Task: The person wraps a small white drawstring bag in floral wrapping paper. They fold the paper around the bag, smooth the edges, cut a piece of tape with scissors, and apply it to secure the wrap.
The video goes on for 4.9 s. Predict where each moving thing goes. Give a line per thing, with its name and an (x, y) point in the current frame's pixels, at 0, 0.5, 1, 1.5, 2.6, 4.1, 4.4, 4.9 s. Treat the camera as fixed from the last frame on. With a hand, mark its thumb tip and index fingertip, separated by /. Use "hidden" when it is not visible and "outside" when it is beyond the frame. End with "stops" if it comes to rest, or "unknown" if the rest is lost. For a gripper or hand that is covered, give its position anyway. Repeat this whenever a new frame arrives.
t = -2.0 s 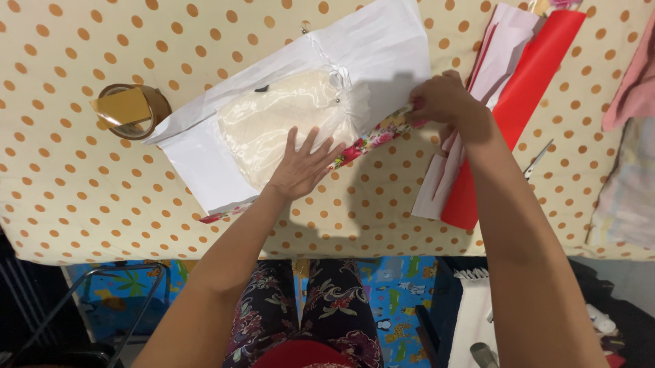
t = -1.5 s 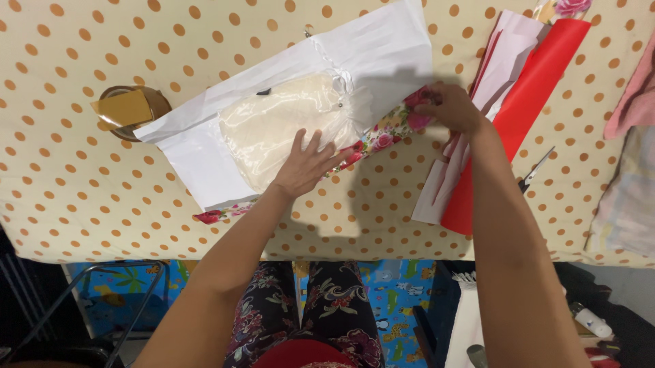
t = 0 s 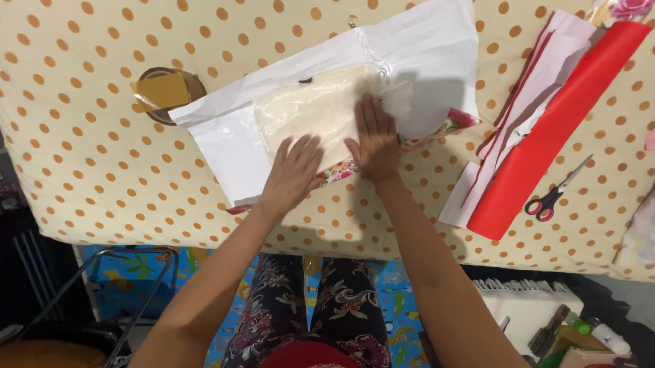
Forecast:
floral wrapping paper sheet: (333, 114) (333, 113) (333, 110) (332, 112) (331, 115) (323, 115) (323, 117) (324, 127)
left hand: (323, 180)/(318, 151) (293, 178)/(287, 175) (293, 176)/(290, 165) (332, 172)/(320, 128) (338, 169)/(321, 120) (338, 168)/(315, 115) (335, 168)/(315, 114) (289, 209)/(310, 193)
right hand: (343, 140)/(361, 103) (345, 138)/(359, 101) (342, 135)/(358, 102) (342, 133)/(356, 101) (353, 57)/(366, 35) (361, 120)/(384, 97) (344, 140)/(386, 115) (365, 131)/(394, 104)

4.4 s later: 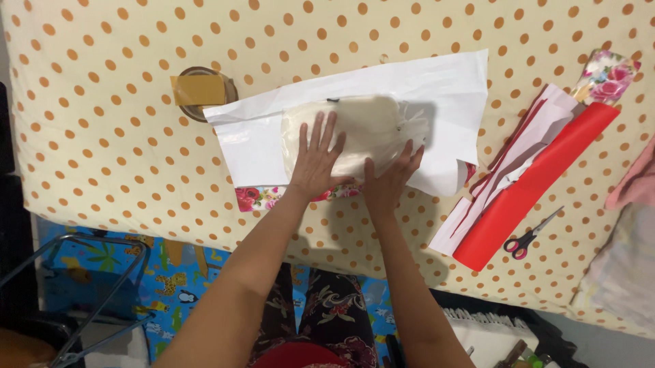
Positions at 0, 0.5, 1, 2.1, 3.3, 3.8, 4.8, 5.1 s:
floral wrapping paper sheet: (350, 136) (345, 144) (348, 148) (349, 146) (324, 160) (326, 158) (330, 158) (331, 153)
white drawstring bag: (348, 138) (343, 144) (358, 148) (357, 151) (323, 154) (325, 150) stops
left hand: (353, 185)/(342, 132) (300, 217)/(322, 204) (311, 237)/(307, 208) (335, 197)/(301, 150) (334, 200)/(295, 155) (336, 183)/(299, 147) (354, 174)/(311, 153) (358, 172)/(308, 153)
right hand: (366, 160)/(410, 143) (381, 153)/(411, 132) (386, 106)/(376, 89) (468, 151)/(483, 139) (353, 192)/(356, 163) (345, 184)/(356, 158) (351, 202)/(357, 177) (362, 201)/(370, 183)

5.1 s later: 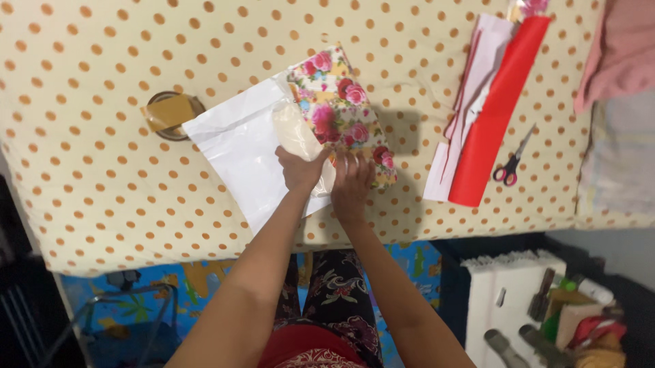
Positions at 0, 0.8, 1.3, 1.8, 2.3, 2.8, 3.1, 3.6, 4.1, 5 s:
left hand: (331, 149)/(283, 147) (334, 156)/(284, 147) (332, 155)/(281, 145) (330, 159)/(279, 146) (320, 157)/(287, 146) (304, 159)/(305, 161) (308, 159)/(304, 162) (374, 127)/(368, 88) (363, 110)/(356, 66) (350, 73)/(355, 47)
right hand: (342, 172)/(342, 152) (353, 177)/(357, 161) (344, 148)/(358, 116) (316, 137)/(323, 103) (313, 136)/(324, 102) (312, 140)/(323, 101) (311, 140)/(323, 102) (315, 136)/(327, 102) (312, 140)/(320, 111) (309, 141)/(319, 107)

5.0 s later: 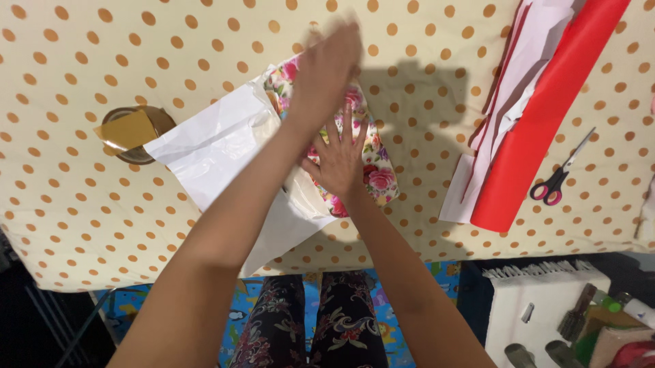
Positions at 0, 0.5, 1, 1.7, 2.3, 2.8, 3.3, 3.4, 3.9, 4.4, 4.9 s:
floral wrapping paper sheet: (281, 149) (282, 148) (280, 152) (286, 158) (318, 143) (323, 136) (322, 138) (321, 139) (317, 135) stops
left hand: (344, 79)/(351, 47) (343, 135)/(349, 91) (337, 138)/(336, 96) (259, 219)/(214, 205) (327, 194)/(290, 155) (359, 159)/(316, 126) (349, 168)/(315, 119) (350, 167)/(315, 117) (342, 168)/(321, 124) (356, 212)/(336, 164) (363, 216)/(342, 163)
right hand: (297, 159)/(309, 118) (304, 159)/(325, 117) (320, 154)/(345, 122) (288, 171)/(340, 121) (324, 146)/(343, 117) (330, 157)/(346, 133) (342, 172)/(347, 132) (350, 164)/(345, 125) (342, 157)/(338, 122) (342, 157)/(340, 124) (339, 154)/(346, 130)

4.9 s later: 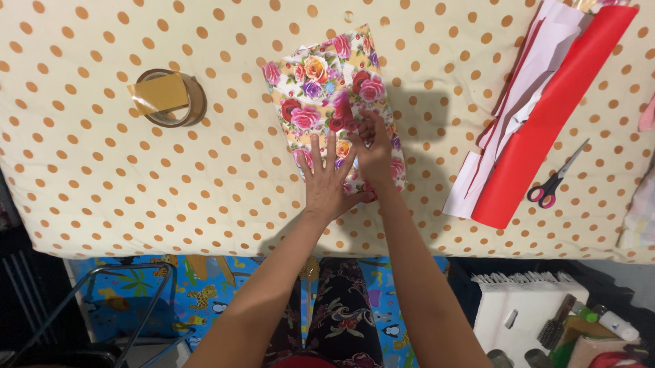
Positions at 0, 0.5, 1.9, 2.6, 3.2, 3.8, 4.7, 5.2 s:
floral wrapping paper sheet: (333, 114) (335, 112) (337, 119) (344, 126) (343, 126) (340, 129) (334, 125) (332, 125)
left hand: (367, 200)/(352, 146) (358, 194)/(344, 145) (332, 79)/(322, 24) (318, 74)/(312, 57) (325, 84)/(318, 59) (331, 69)/(303, 66) (340, 120)/(352, 81) (337, 119)/(352, 81)
right hand: (350, 136)/(360, 113) (346, 123)/(368, 93) stops

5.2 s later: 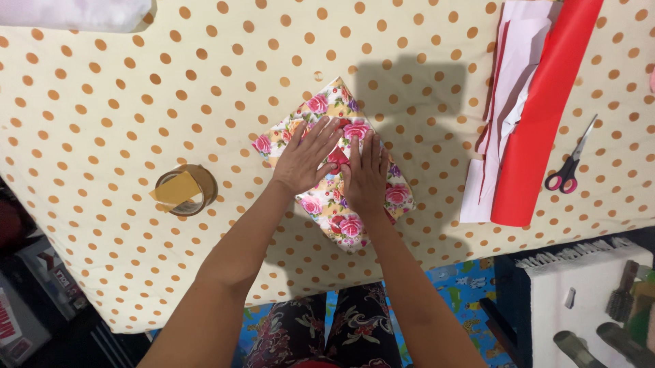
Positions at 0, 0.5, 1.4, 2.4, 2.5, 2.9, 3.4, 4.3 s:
floral wrapping paper sheet: (335, 166) (336, 165) (345, 158) (302, 190) stops
piece of brown tape: (177, 189) (177, 189) (177, 189) (177, 189) (177, 189) (174, 182) (172, 180) (160, 195)
left hand: (335, 165)/(340, 129) (336, 165)/(341, 128) (358, 173)/(347, 126) (176, 194)/(153, 189) (182, 197)/(138, 186) (193, 206)/(121, 176) (188, 208)/(123, 169) (153, 216)/(133, 196)
right hand: (343, 164)/(357, 136) (358, 171)/(381, 149) (372, 191)/(395, 174) (226, 247)/(230, 238) (211, 225)/(216, 217) (178, 165)/(185, 158) (180, 169)/(185, 164) (180, 188)/(184, 190)

